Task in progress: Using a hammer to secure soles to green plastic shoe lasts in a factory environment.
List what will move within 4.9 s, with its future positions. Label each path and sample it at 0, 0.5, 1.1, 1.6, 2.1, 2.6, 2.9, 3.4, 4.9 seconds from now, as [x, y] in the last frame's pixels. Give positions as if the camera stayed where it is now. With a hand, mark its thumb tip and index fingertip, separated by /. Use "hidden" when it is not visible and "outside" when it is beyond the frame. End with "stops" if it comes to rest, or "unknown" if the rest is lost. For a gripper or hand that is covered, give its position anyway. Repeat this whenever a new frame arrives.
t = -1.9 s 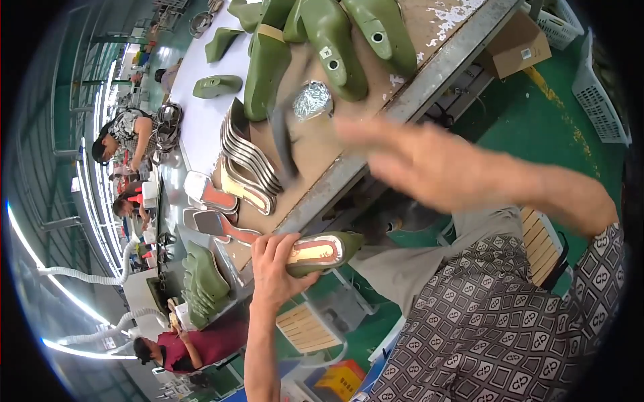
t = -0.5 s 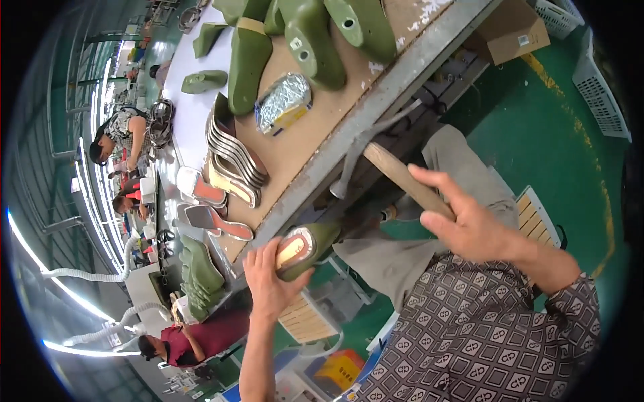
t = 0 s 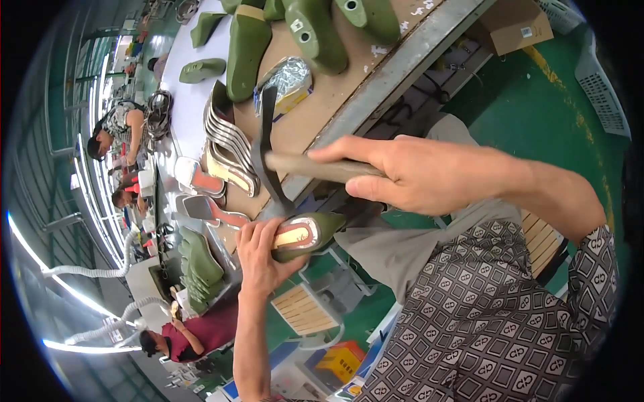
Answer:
wooden-handled hammer: [307, 167] [285, 224] outside outside stops
green shoe last with sole: [304, 234] [299, 230] [190, 270] [213, 246] [206, 259] stops
orange and silver sole with yellow underside: [229, 171] [229, 171] [229, 171] [229, 171] [229, 171] [229, 171] [229, 171] [229, 171] [192, 248]
orange and silver sole with yellow underside: [214, 213] [214, 213] [214, 213] [214, 213] [214, 213] [214, 213] [220, 206] [210, 151] [198, 158]
left hand: [298, 252]/[282, 220] [309, 250]/[291, 214] [189, 285]/[196, 292] [219, 254]/[210, 264] [264, 140]/[239, 134] [306, 114]/[264, 103] [230, 199]/[212, 216] [223, 143]/[215, 143] [183, 251]/[181, 235]
right hand: [359, 184]/[334, 157] [385, 216]/[312, 226] outside [348, 10]/outside [378, 1]/outside outside outside [384, 1]/outside [216, 195]/[199, 156]

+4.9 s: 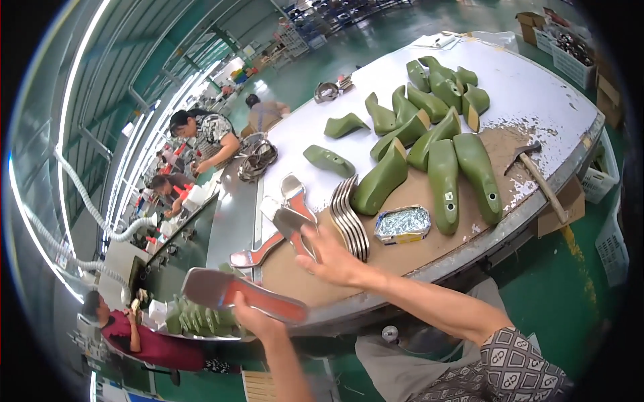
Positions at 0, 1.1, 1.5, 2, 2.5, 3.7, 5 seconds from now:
wooden-handled hammer: [536, 176] [536, 176] [536, 176] [536, 176] [536, 176] [536, 176] [409, 312]
green shoe last: [329, 161] [318, 161] [384, 268] [346, 335] [358, 348] [352, 348] [351, 344]
orange and silver sole with yellow underside: [245, 295] [527, 221] [379, 215] [334, 337] [347, 345] stops
left hand: [238, 292]/[242, 278] [312, 163]/[319, 161] [381, 322]/[359, 291] [280, 345]/[274, 328] [385, 254]/[395, 241] [362, 336]/[360, 333] [385, 335]/[373, 323]
right hand: [306, 271]/[308, 234] [527, 279]/[513, 263] [394, 330]/[407, 263] [390, 336]/[367, 312] [382, 337]/[366, 325] [421, 325]/[412, 293] [456, 340]/[432, 320]

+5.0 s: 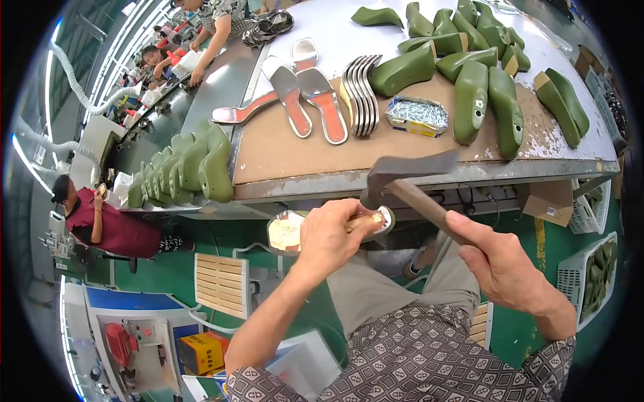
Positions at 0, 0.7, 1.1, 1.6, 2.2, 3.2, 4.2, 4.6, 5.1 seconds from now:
wooden-handled hammer: [418, 201] [482, 169] [448, 153] [484, 176] [451, 194] [553, 144] stops
green shoe last: [330, 229] [333, 232] [329, 233] [332, 232] [332, 232] [220, 156] [235, 156] stops
orange and silver sole with yellow underside: [290, 100] [290, 100] [290, 100] [290, 100] [290, 100] [290, 100] [286, 102] [502, 144] [509, 234]
left hand: [373, 228]/[362, 210] [355, 245]/[351, 211] [358, 244]/[350, 212] [359, 244]/[352, 211] [359, 245]/[343, 184] [212, 148]/[184, 151] [302, 118]/[281, 106] [470, 235]/[474, 196] [399, 81]/[387, 58]
right hand: [462, 255]/[450, 215] [499, 244]/[515, 200] [479, 228]/[476, 183] [484, 245]/[507, 202] [457, 253]/[467, 213] [556, 174]/[559, 160] [518, 226]/[520, 211] [464, 214]/[485, 168] [495, 283]/[509, 248]

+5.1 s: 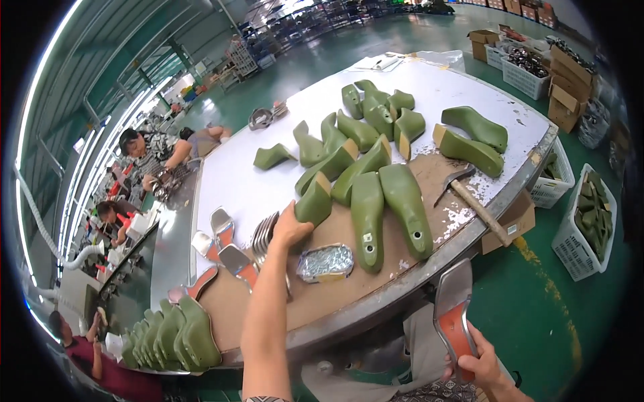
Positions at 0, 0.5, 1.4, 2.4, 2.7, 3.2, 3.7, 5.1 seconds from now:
wooden-handled hammer: [472, 203] [472, 203] [472, 203] [472, 203] [472, 203] [472, 203] [474, 192] [363, 324]
green shoe last with tan toe: [313, 202] [271, 231] [286, 389] [292, 378] stops
orange and silver sole with yellow underside: [455, 317] [429, 278] [267, 391] [248, 390] [245, 395] [274, 383] stops
left hand: [309, 223]/[294, 201] [293, 239]/[261, 223] [244, 398]/[236, 387] [334, 250]/[332, 247] [317, 238]/[318, 233] [281, 361]/[276, 351] [311, 366]/[309, 362] [314, 379]/[297, 355]
right hand: [458, 361]/[467, 320] [420, 326]/[417, 296] [320, 378]/[286, 368] [318, 369]/[293, 360] [319, 377]/[292, 362] [323, 377]/[296, 360] [483, 208]/[483, 191] [405, 360]/[388, 331]

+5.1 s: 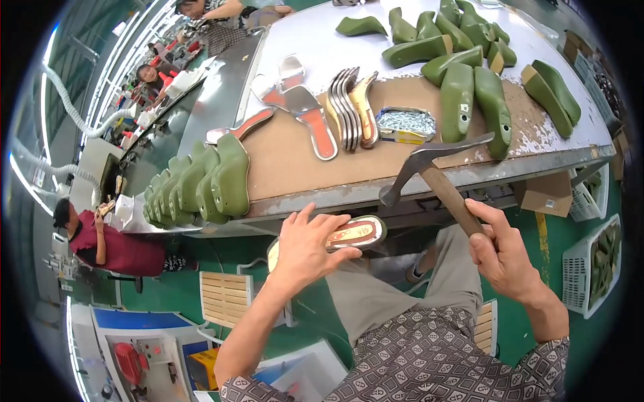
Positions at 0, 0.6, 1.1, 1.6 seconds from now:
wooden-handled hammer: [443, 189] [415, 189] [396, 208] [435, 188]
right hand: [470, 247]/[468, 204] [452, 241]/[442, 202] [445, 247]/[428, 212] [452, 249]/[454, 208]

